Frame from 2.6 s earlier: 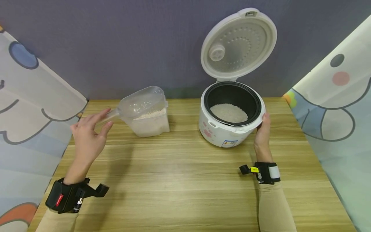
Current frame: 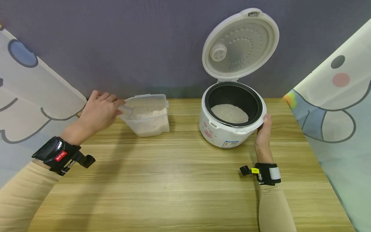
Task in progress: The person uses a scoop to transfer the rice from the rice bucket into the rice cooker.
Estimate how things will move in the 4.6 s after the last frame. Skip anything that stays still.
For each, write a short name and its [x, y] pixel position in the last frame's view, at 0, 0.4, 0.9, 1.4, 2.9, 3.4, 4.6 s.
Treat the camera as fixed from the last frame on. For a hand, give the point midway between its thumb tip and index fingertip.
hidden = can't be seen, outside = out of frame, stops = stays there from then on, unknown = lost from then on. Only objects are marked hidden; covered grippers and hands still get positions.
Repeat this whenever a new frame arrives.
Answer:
clear plastic rice scoop: [140, 114] [140, 114] [140, 113] [137, 112] [134, 105] [144, 100] [203, 89]
left hand: [118, 106] [118, 107] [118, 107] [114, 108] [106, 112] [112, 107] [176, 91]

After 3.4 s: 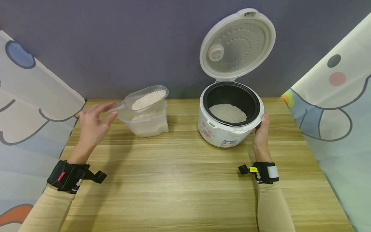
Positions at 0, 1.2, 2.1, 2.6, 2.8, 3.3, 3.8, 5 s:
clear plastic rice scoop: [142, 101] [201, 89] [220, 96] [224, 97] [226, 98] [228, 100] [216, 98] [144, 107]
left hand: [111, 108] [174, 92] [202, 93] [206, 96] [207, 98] [202, 99] [187, 104] [113, 120]

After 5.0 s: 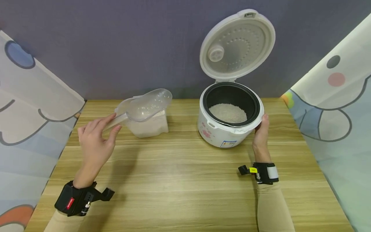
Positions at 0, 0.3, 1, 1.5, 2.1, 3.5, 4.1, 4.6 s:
clear plastic rice scoop: [144, 108] [133, 108] [124, 109] [132, 112] stops
left hand: [113, 120] [97, 116] [89, 96] [107, 92] [117, 98] [114, 108] stops

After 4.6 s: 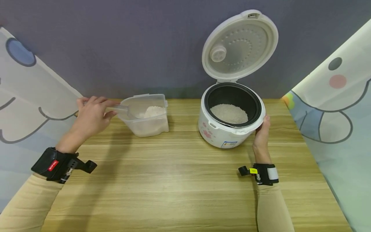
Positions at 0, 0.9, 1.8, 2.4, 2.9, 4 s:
clear plastic rice scoop: [136, 112] [136, 107] [136, 105] [159, 94] [187, 89] [220, 90]
left hand: [112, 108] [104, 110] [106, 109] [128, 100] [157, 94] [200, 86]

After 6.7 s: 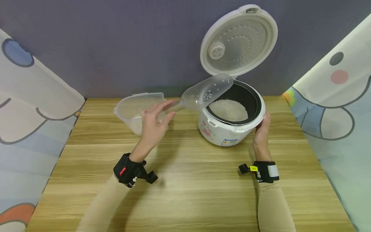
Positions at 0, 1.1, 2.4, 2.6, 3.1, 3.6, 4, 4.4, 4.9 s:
clear plastic rice scoop: [202, 94] [126, 103] [129, 109] [131, 110] [135, 113] stops
left hand: [173, 106] [90, 109] [104, 99] [110, 102] [114, 107] [115, 108] [116, 107] [117, 108] [112, 108]

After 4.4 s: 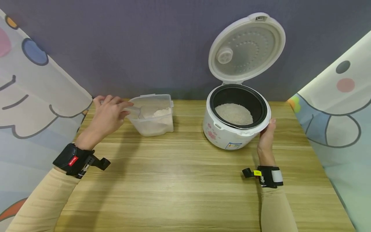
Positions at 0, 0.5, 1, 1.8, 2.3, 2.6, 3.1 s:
clear plastic rice scoop: [144, 114] [143, 113] [142, 110] [142, 107] [141, 105] [147, 101] [171, 97]
left hand: [125, 108] [120, 108] [114, 109] [111, 112] [110, 110] [116, 107] [140, 101]

